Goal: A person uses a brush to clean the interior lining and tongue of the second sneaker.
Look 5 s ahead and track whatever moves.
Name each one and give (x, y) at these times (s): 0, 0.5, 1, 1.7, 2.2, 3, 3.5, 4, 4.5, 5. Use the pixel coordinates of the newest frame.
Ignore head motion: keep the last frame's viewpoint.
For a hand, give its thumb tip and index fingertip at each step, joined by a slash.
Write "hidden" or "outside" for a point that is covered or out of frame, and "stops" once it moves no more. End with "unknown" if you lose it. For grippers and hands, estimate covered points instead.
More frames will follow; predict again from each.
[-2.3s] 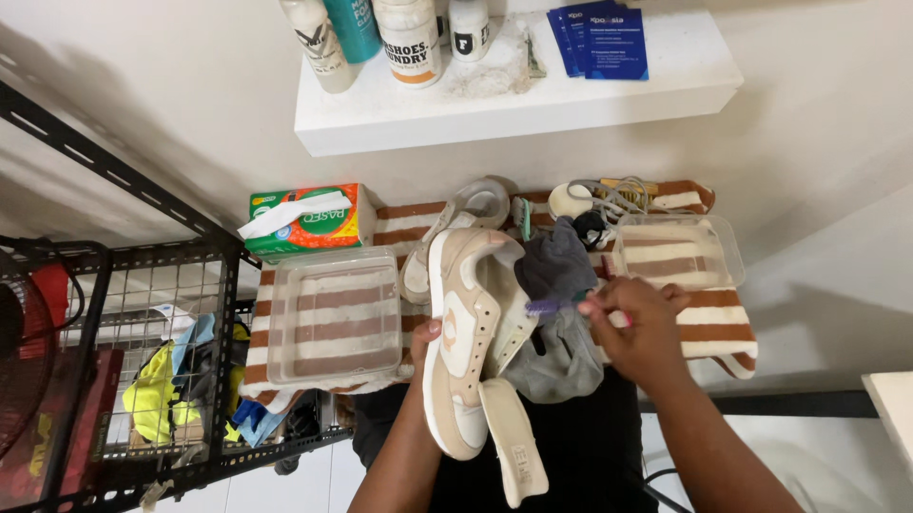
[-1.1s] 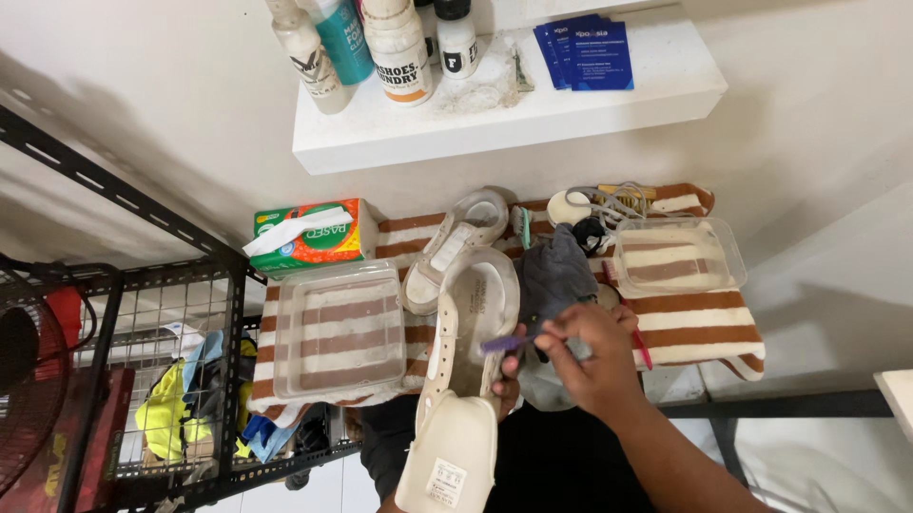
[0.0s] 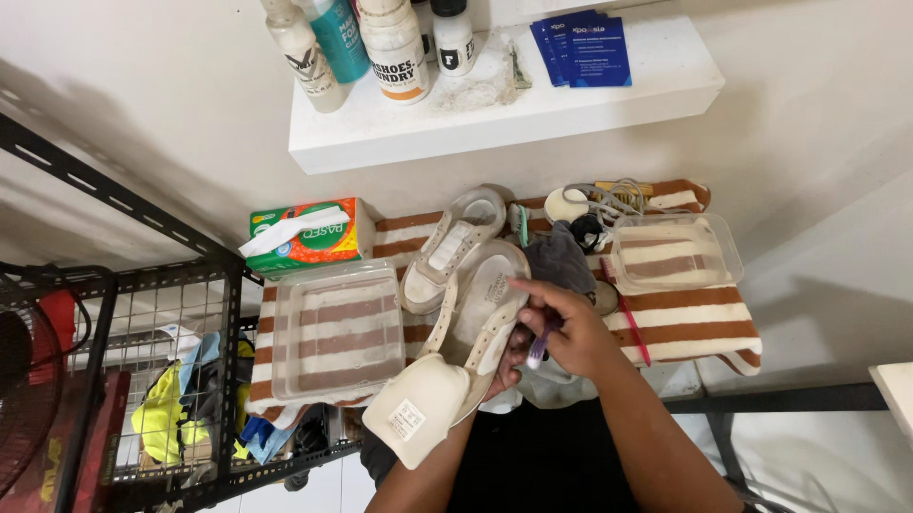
beige and white sneaker: (468, 331) (511, 307) (512, 313) (490, 318) (504, 296) (510, 297) stops
purple toothbrush: (539, 345) (556, 322) (453, 271) (455, 276) (557, 288) (560, 280) (536, 307) (544, 295) (564, 270) (568, 275)
left hand: (481, 331)/(521, 323) (442, 334)/(452, 314) (517, 338)/(501, 311) (532, 316)/(533, 317) (543, 311)/(537, 296) (539, 311)/(541, 304) (535, 310)/(539, 312) (537, 309)/(537, 299) (532, 309)/(534, 312) (531, 308)/(535, 298)
right hand: (526, 319)/(515, 290) (551, 301)/(544, 295) (485, 289)/(465, 254) (492, 294)/(484, 290) (567, 296)/(588, 299) (560, 296)/(580, 297) (558, 294)/(577, 307) (556, 299)/(576, 309) (565, 286)/(583, 297) (566, 290)/(584, 297)

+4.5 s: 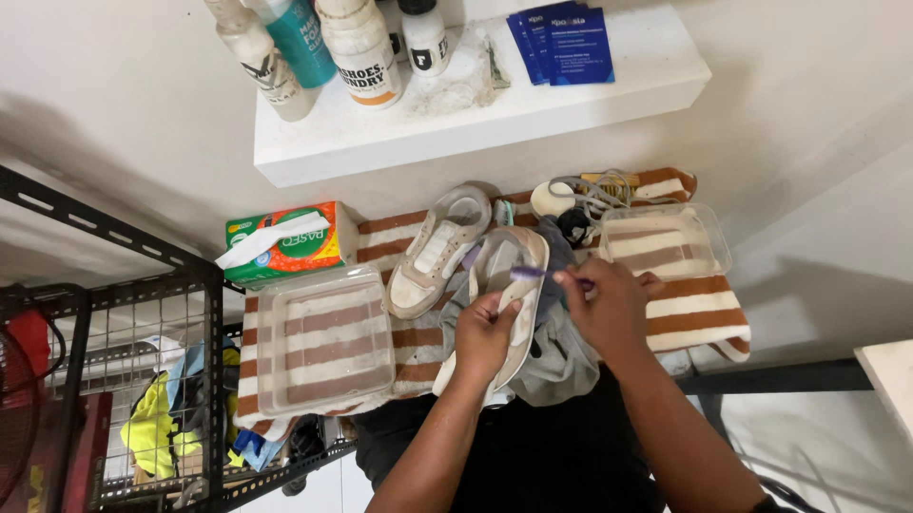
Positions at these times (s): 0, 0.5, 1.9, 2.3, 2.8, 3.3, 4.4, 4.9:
purple toothbrush: (549, 275) (554, 279) (515, 291) (524, 277) (517, 296) (503, 295) (518, 300) (518, 308)
left hand: (519, 313)/(522, 316) (518, 313)/(522, 303) (495, 316)/(495, 287) (484, 314)/(486, 286) (474, 315)/(476, 286) (486, 321)/(486, 294) (497, 329)/(484, 290) (493, 331)/(483, 290)
right hand: (551, 291)/(570, 302) (552, 295)/(571, 302) (525, 294)/(541, 303) (529, 294)/(543, 305) (531, 296)/(544, 300) (524, 291)/(539, 301) (535, 300)/(551, 307) (533, 311)/(549, 314)

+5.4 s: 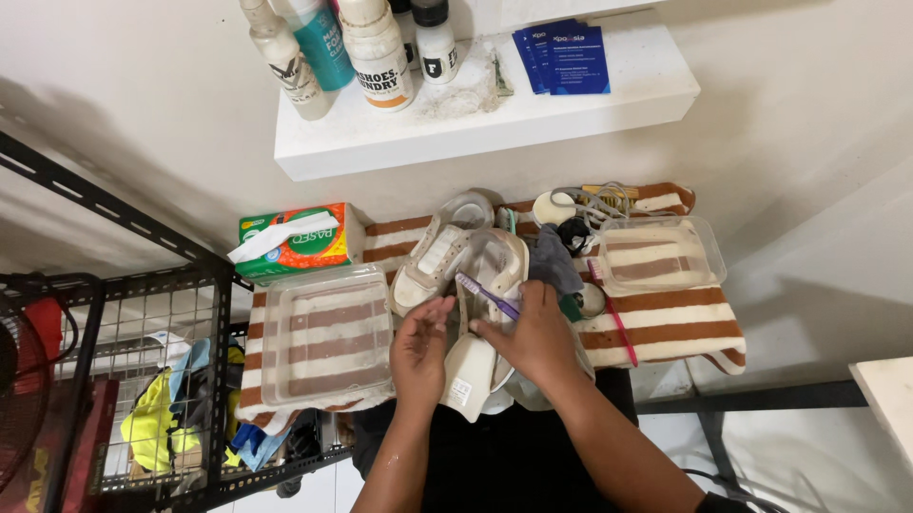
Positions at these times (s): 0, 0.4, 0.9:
beige and white sneaker: (489, 306) (509, 310) (446, 357)
purple toothbrush: (496, 301) (557, 287) (540, 311)
left hand: (444, 334)/(444, 307) (440, 334)/(441, 319) (426, 305)/(477, 296)
right hand: (483, 335)/(522, 301) (541, 321)/(549, 314) (515, 339)/(510, 330)

